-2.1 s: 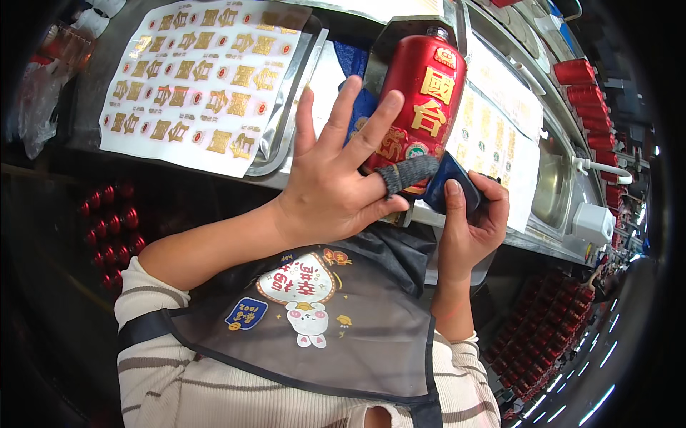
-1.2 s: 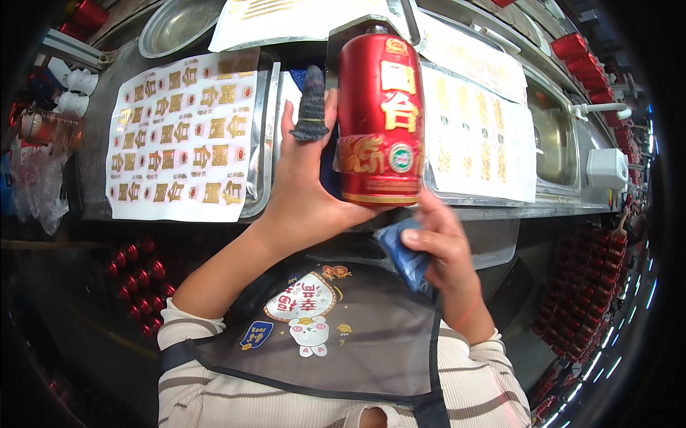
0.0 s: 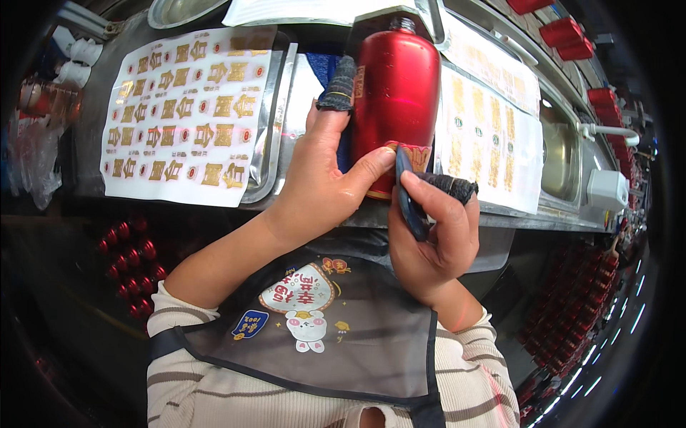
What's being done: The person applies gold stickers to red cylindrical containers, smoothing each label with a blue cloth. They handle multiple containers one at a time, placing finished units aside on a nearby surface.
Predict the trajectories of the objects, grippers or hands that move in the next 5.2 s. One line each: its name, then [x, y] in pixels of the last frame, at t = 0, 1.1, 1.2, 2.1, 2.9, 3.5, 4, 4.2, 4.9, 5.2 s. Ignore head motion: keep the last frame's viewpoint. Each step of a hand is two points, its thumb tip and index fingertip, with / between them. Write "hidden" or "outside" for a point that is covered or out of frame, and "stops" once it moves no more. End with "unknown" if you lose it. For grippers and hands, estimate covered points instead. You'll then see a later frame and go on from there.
blue scraper card: [409, 197] [439, 166] [403, 152] [452, 185] [419, 214] [392, 176] [433, 184] [440, 187] [398, 195] [395, 221]
left hand: [383, 155]/[362, 87] [391, 159]/[368, 95] [378, 159]/[364, 103] [387, 195]/[369, 105] [396, 160]/[362, 96] [381, 191]/[355, 120] [382, 194]/[354, 108] [388, 194]/[358, 101] [361, 187]/[371, 141] [371, 192]/[378, 119]
right hand: [397, 193]/[409, 172] [429, 179]/[443, 150] [405, 192]/[397, 165] [453, 171]/[465, 164] [413, 159]/[429, 162] [379, 168]/[394, 146] [435, 173]/[453, 161] [447, 173]/[464, 163] [400, 224]/[389, 212] [413, 226]/[419, 212]

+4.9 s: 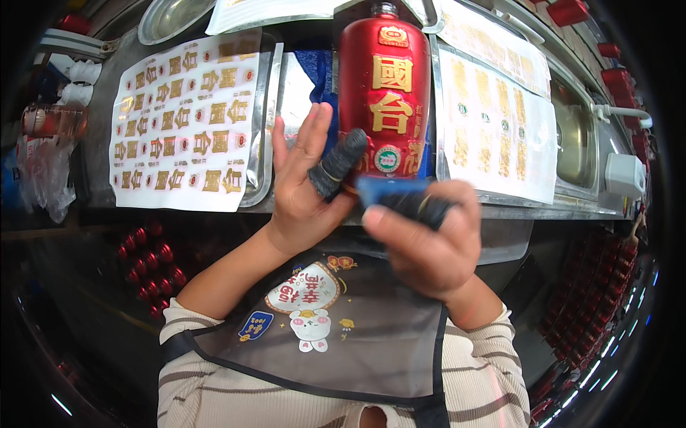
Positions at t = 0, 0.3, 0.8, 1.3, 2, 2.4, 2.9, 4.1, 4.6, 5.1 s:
red bottle with gold characters: [384, 98] [385, 106] [382, 94] [383, 102] [380, 104] [376, 100] [379, 103] [137, 262] [154, 227] hidden
blue scraper card: [386, 193] [384, 221] [386, 164] [391, 218] [418, 245] hidden hidden hidden hidden hidden
left hand: [355, 184]/[359, 137] [364, 189]/[359, 114] [379, 181]/[379, 94] [371, 191]/[345, 89] [383, 209]/[378, 164] [376, 204]/[369, 154] [354, 217]/[342, 177] [123, 260]/[119, 267] [169, 215]/[162, 212] [140, 225]/[140, 228]
right hand: [392, 223]/[374, 212] [406, 224]/[406, 211] [395, 197]/[377, 181] [401, 210]/[410, 189] [404, 213]/[414, 187] [382, 216]/[385, 193] [406, 226]/[418, 198] [308, 170]/[266, 95] [406, 122]/[408, 59] [380, 134]/[377, 77]

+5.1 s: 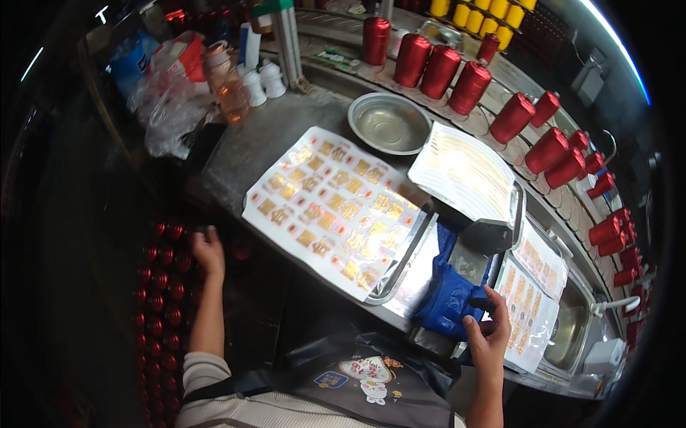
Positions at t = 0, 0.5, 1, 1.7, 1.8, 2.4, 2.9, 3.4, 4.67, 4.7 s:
plain red bottle: [412, 60] [412, 60] [461, 57] [471, 56] [478, 61] [511, 180] [478, 304] [482, 280] [490, 275] [490, 275]
left hand: [212, 230]/[209, 231] [438, 22]/[421, 18] [490, 35]/[471, 29] [494, 36]/[476, 32] [497, 40]/[482, 37] [557, 117]/[553, 126] [515, 288]/[495, 262] [521, 275]/[485, 230] [547, 195]/[551, 171] [553, 198]/[557, 173]
right hand: [468, 321]/[486, 288] [470, 304]/[486, 281] [485, 294]/[499, 274] [486, 287]/[497, 270] [487, 287]/[496, 269] [496, 270]/[538, 240] [466, 355]/[497, 297] [466, 323]/[498, 287] [539, 213]/[534, 197] [542, 219]/[536, 210]

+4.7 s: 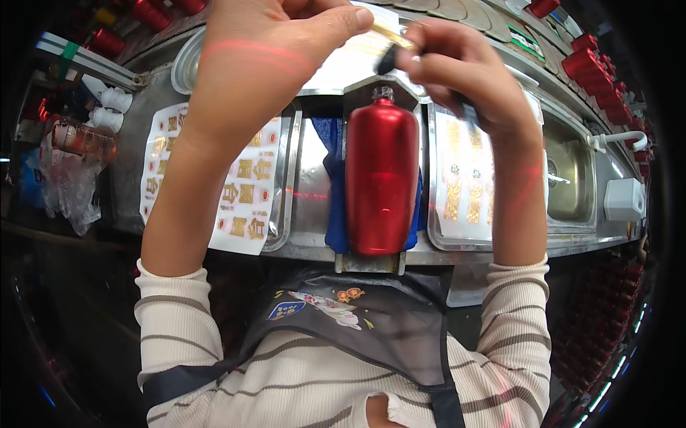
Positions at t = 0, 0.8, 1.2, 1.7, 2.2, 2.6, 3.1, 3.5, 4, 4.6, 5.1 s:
blue scraper card: [463, 109] [426, 276] [429, 278] [434, 283] [432, 286] [431, 286] [413, 279] [419, 280] [417, 280] [428, 287] [421, 287]
plain red bottle: [383, 175] [383, 175] [383, 175] [383, 175] [383, 175] [383, 175] [383, 175] [372, 172] [373, 164] [371, 172] [368, 169]
thin gold sticker strip: [391, 35] [380, 233] [386, 234] [388, 235] [390, 237] [390, 234] [384, 232] [382, 231] [383, 233] [385, 235] [378, 234]
left hand: [370, 15]/outside [351, 235]/[342, 204] [357, 233]/[350, 199] [355, 236]/[346, 197] [358, 235]/[351, 198] [357, 234]/[347, 195] [354, 263]/[343, 251] [338, 259]/[337, 244] [375, 239]/[379, 228] [343, 251]/[352, 232] [367, 236]/[370, 196]
right hand: [409, 64]/[401, 56] [408, 234]/[410, 236] [413, 235]/[416, 238] [417, 242]/[421, 244] [420, 241]/[424, 244] [419, 236]/[422, 241] [393, 230]/[410, 233] [407, 230]/[411, 233] [405, 230]/[409, 231] [413, 240]/[415, 241] [405, 236]/[408, 238]

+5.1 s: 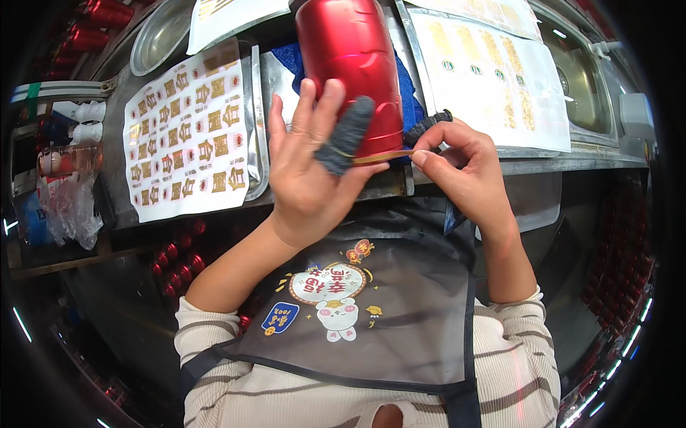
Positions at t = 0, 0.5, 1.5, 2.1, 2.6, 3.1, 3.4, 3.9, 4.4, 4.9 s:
blue scraper card: [450, 219] [458, 217] [454, 216] [452, 220] [447, 220] [448, 223] [448, 216] [430, 226] [395, 227] [397, 230]
thin gold sticker strip: [382, 157] [392, 157] [372, 160] [379, 163] [385, 161] [380, 164] [396, 158] [374, 164] [388, 160] [375, 162]
left hand: [370, 163]/[358, 107] [349, 183]/[364, 155] [373, 178]/[390, 151] [350, 196]/[335, 159] [371, 165]/[367, 128] [348, 193]/[339, 164] [352, 182]/[366, 157] [363, 186]/[338, 134] [344, 190]/[335, 154] [336, 195]/[333, 162]
right hand: [417, 156]/[422, 157] [425, 157]/[428, 158] [421, 155]/[424, 158] [422, 157]/[425, 158] [414, 160]/[417, 159] [417, 158]/[423, 160] [416, 153]/[421, 155] [421, 160]/[418, 145] [372, 164]/[413, 133] [377, 167]/[408, 132]

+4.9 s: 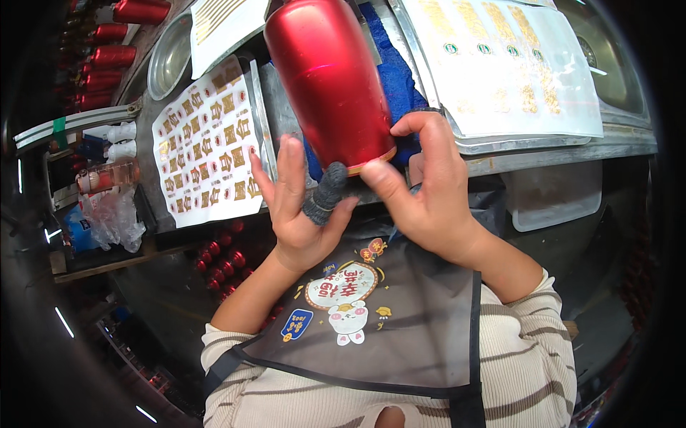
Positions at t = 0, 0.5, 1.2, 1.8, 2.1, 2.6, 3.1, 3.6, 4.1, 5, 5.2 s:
blue scraper card: [392, 232] [379, 229] [387, 226] hidden hidden hidden [552, 10] outside outside [591, 58] [605, 53]
plain red bottle: [329, 86] [320, 88] [322, 88] [320, 85] [323, 85] [336, 81] [345, 99] [345, 108] [349, 104] [344, 100] [352, 88]
thin gold sticker strip: [373, 162] [368, 160] [374, 158] [339, 161] [347, 164] [350, 167] [371, 191] [370, 204] [377, 203] [371, 197] [376, 189]
left hand: [343, 195]/[334, 165] [334, 195]/[325, 169] [343, 187]/[340, 172] [344, 170]/[295, 116] [349, 159]/[305, 111] [350, 159]/[296, 114] [354, 178]/[295, 121] [360, 193]/[294, 130] [362, 192]/[290, 125] [361, 187]/[288, 121] [373, 183]/[298, 109]
right hand: [368, 169]/[400, 128] [355, 161]/[386, 129] [374, 153]/[390, 128] [377, 192]/[362, 172] [387, 197]/[371, 178] [354, 221]/[340, 203] outside outside outside [576, 30]/[584, 36] unknown

